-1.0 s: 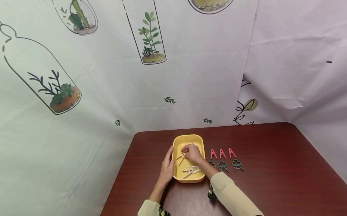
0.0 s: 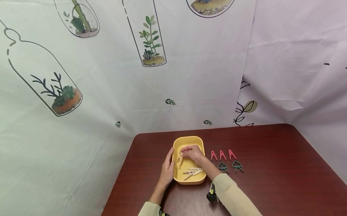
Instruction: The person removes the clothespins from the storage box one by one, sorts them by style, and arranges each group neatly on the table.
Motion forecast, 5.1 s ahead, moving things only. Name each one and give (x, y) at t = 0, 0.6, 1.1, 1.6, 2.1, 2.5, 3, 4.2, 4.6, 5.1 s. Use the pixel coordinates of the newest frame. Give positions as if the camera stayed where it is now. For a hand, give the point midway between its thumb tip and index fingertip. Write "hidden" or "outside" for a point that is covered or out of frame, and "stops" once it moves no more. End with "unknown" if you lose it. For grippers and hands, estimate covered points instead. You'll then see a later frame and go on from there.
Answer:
cream yellow clothespin: (181, 158) (180, 157) (180, 156) (181, 155) (185, 151) (198, 150) (215, 158) (225, 185) stops
right hand: (178, 156) (179, 154) (179, 153) (180, 152) (185, 148) (198, 147) (214, 154) (223, 180) stops

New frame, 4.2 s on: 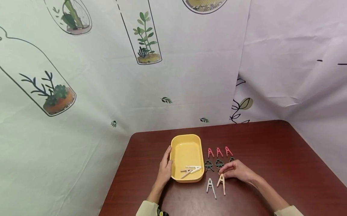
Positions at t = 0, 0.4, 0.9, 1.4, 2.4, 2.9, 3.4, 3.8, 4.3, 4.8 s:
right hand: (220, 177) (221, 177) (220, 178) (219, 181) (228, 166) (226, 148) (212, 138) (198, 141) (186, 152) (182, 162)

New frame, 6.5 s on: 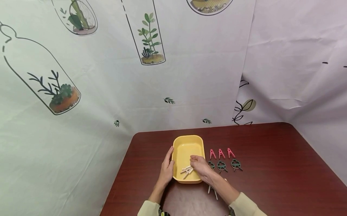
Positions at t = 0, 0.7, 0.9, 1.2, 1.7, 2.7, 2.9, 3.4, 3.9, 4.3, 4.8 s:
white clothespin: (190, 169) (186, 168) (186, 167) (185, 166) (184, 165) (182, 164) (182, 164) (181, 162) (181, 160) (181, 158) (180, 156)
right hand: (189, 163) (186, 161) (187, 161) (186, 162) (184, 162) (178, 163) (178, 163) (178, 160) (178, 159) (178, 158) (178, 155)

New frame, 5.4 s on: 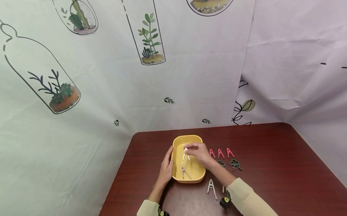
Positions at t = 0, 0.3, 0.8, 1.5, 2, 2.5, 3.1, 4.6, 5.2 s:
white clothespin: (186, 154) (190, 154) (199, 156) (210, 160) (218, 160) (225, 164) (234, 173) (236, 181) (237, 182)
right hand: (182, 152) (187, 152) (196, 153) (209, 157) (216, 158) (224, 161) (233, 168) (232, 174) (233, 174)

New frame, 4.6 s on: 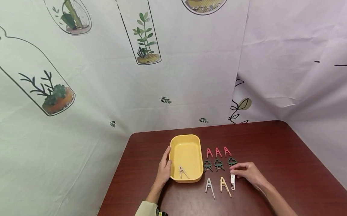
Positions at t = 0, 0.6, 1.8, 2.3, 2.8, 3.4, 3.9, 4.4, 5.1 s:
right hand: (230, 172) (230, 173) (232, 176) (232, 179) (233, 172) (234, 156) (222, 146) (204, 143) (183, 149)

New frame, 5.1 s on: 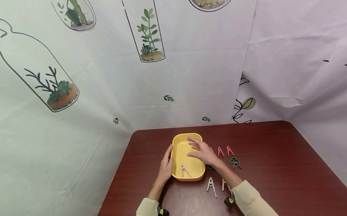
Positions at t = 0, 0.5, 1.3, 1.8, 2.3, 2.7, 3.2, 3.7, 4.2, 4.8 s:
pale pink clothespin: (184, 170) (184, 170) (184, 170) (184, 170) (183, 171) (182, 171) (182, 171) (181, 170) (180, 165) (181, 160)
right hand: (186, 147) (179, 156) (177, 168) (177, 171) (177, 173) (177, 172) (179, 172) (178, 171) (176, 167) (176, 161)

